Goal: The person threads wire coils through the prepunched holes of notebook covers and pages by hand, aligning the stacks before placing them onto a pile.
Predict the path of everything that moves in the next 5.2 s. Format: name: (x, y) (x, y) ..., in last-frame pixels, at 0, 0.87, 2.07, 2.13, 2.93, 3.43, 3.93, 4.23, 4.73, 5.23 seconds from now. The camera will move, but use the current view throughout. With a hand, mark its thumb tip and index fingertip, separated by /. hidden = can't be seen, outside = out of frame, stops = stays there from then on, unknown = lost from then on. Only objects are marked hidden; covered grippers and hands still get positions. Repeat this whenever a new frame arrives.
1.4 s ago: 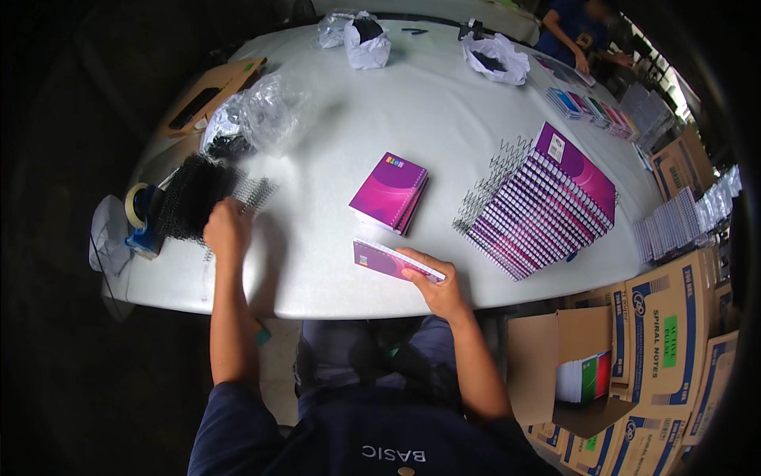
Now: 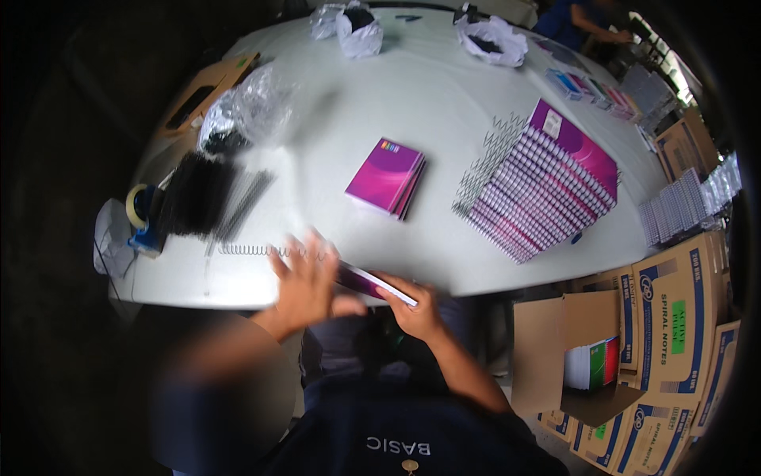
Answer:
purple notebook: (373, 284) (363, 296) (356, 259) (357, 258) (633, 132) (646, 274) (591, 154) (578, 139) stops
black wire coil: (271, 250) (322, 271) (334, 249) (334, 248) (661, 141) (659, 242) (594, 137) (586, 127) stops
purple notebook: (384, 176) (384, 176) (384, 176) (384, 176) (384, 176) (384, 176) (384, 176) (384, 176) (384, 176) (372, 186)
left hand: (355, 301)/(314, 238) (368, 359)/(359, 298) (385, 281)/(391, 265) (385, 280)/(390, 265) (579, 131)/(575, 105) (611, 274)/(637, 227) (572, 175)/(581, 147) (531, 91)/(514, 110) (533, 93)/(510, 96) (359, 227)/(375, 200)
right hand: (379, 290)/(373, 269) (373, 299)/(360, 276) (364, 276)/(359, 266) (363, 275)/(359, 267) (641, 187)/(659, 176) (616, 217)/(643, 198) (602, 196)/(624, 199) (612, 181)/(612, 166) (604, 175)/(608, 174) (435, 256)/(434, 246)

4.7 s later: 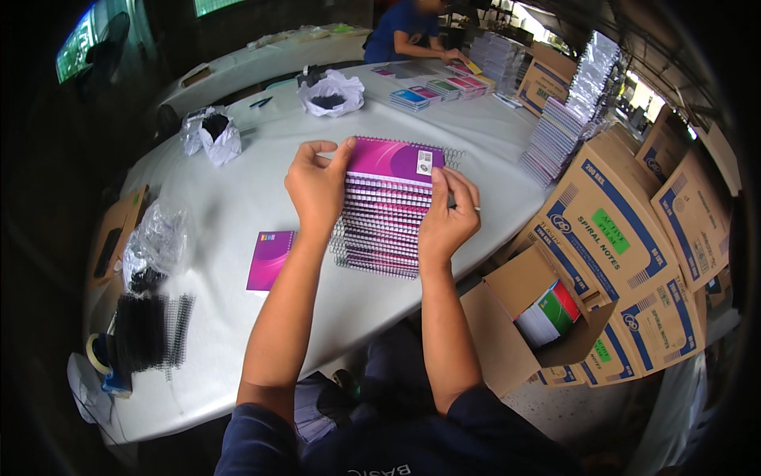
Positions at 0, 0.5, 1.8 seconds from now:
purple notebook: (269, 259) (266, 275) (300, 323)
left hand: (348, 142)/(335, 154) (272, 312)/(274, 286) (193, 324)/(184, 326)
right hand: (435, 172)/(439, 168) (334, 309)/(333, 301) (310, 326)/(298, 315)

